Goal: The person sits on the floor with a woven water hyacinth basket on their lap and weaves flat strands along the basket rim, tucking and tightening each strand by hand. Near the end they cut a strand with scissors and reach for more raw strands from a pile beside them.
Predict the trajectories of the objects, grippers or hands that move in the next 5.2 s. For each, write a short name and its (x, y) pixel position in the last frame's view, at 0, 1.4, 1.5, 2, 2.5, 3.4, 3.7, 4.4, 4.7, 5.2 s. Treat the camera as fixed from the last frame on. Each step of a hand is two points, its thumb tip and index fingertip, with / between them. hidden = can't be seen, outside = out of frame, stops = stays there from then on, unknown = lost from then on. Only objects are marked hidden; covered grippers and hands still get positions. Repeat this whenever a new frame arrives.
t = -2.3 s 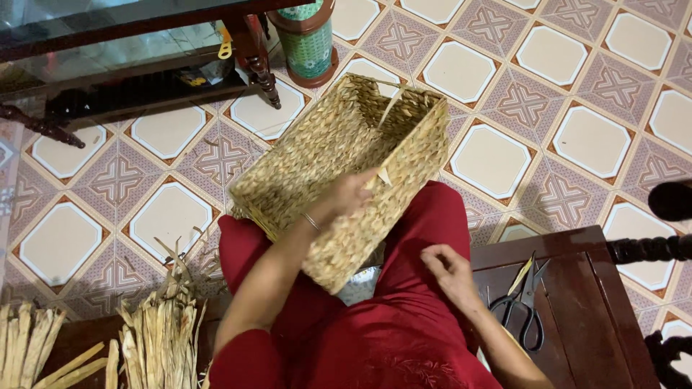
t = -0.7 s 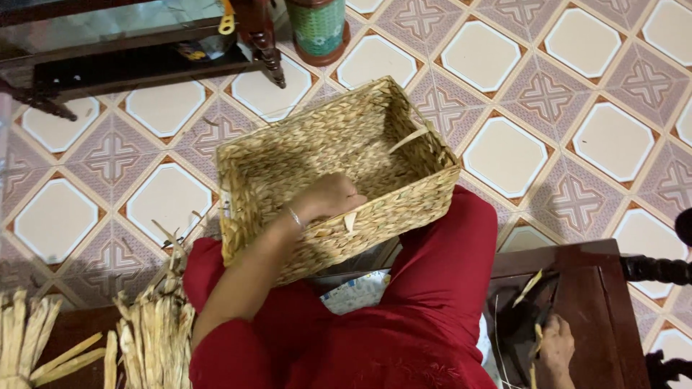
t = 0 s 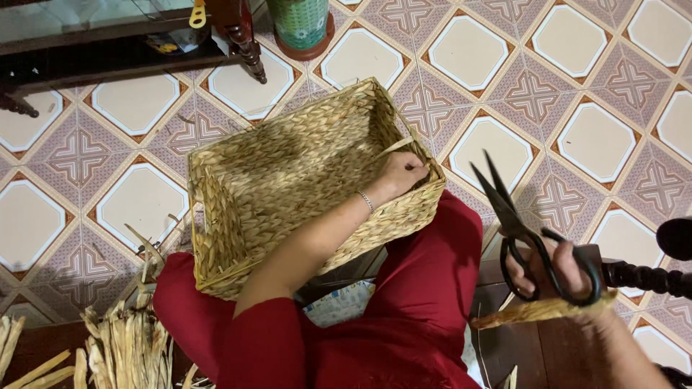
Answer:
woven water hyacinth basket: (314, 186) (314, 190) (314, 189) (312, 190) (313, 181) (320, 184) (327, 173) (333, 180) (334, 171) (342, 171)
black scissors: (524, 236) (473, 192) (470, 189) (454, 173) (507, 220) (501, 328) hidden hidden hidden hidden
long dried hyacinth strand: (541, 310) (491, 262) (487, 256) (462, 236) (468, 276) (481, 316) hidden hidden hidden hidden
short hyacinth strand end: (398, 145) (406, 145) (405, 146) (403, 147) (330, 144) stops
left hand: (426, 173)/(421, 174) (406, 142)/(400, 145) (405, 148)/(405, 159) (401, 149)/(403, 159) (390, 181)/(382, 184) (297, 232)/(290, 217) (293, 216)/(283, 222) (338, 236)/(340, 221) (365, 223)/(361, 204) (348, 256)/(345, 238)
right hand: (572, 248)/(501, 237) (486, 172)/(453, 207) (483, 164)/(451, 202) (449, 164)/(441, 184) (502, 233)/(489, 222) (511, 326)/(533, 328) (407, 275)/(400, 260) (400, 196)/(404, 186) (395, 201)/(407, 177) (382, 203)/(384, 181)

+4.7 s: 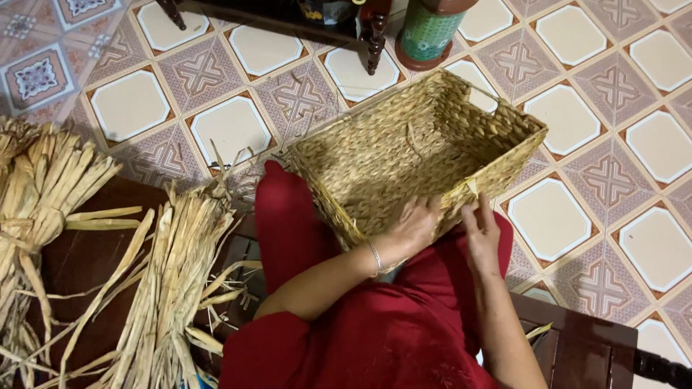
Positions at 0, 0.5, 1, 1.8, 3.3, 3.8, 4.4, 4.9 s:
woven water hyacinth basket: (413, 168) (428, 165) (422, 158) stops
loose bunch of dried hyacinth strands: (173, 286) (173, 286) (165, 304) (171, 302) (174, 295) (183, 294) (178, 296) (185, 290)
left hand: (428, 217)/(430, 200) (412, 229)/(418, 211) (206, 247)/(195, 241) (191, 242)/(190, 237) (229, 271)/(222, 254) (186, 254)/(183, 249) (168, 259)/(161, 257) (167, 263)/(165, 262)
right hand: (461, 212)/(476, 200) (451, 207)/(461, 188) (464, 201)/(469, 189) (465, 199)/(475, 185) (464, 198)/(476, 181) (468, 195)/(478, 178) (460, 198)/(473, 181) (463, 199)/(476, 181)

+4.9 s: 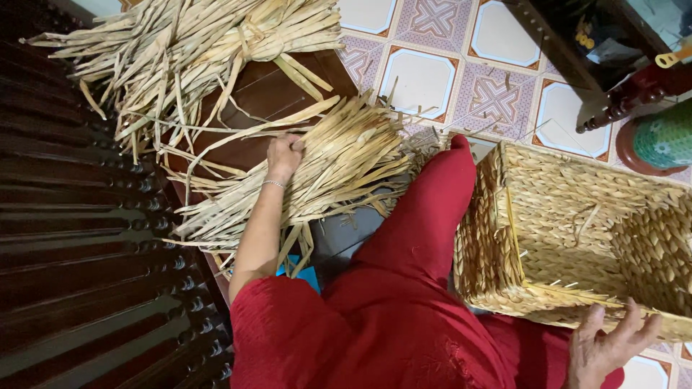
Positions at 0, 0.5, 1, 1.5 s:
left hand: (300, 143)/(299, 141) (296, 149)/(298, 138) (308, 159)/(303, 150) (295, 144)/(290, 132)

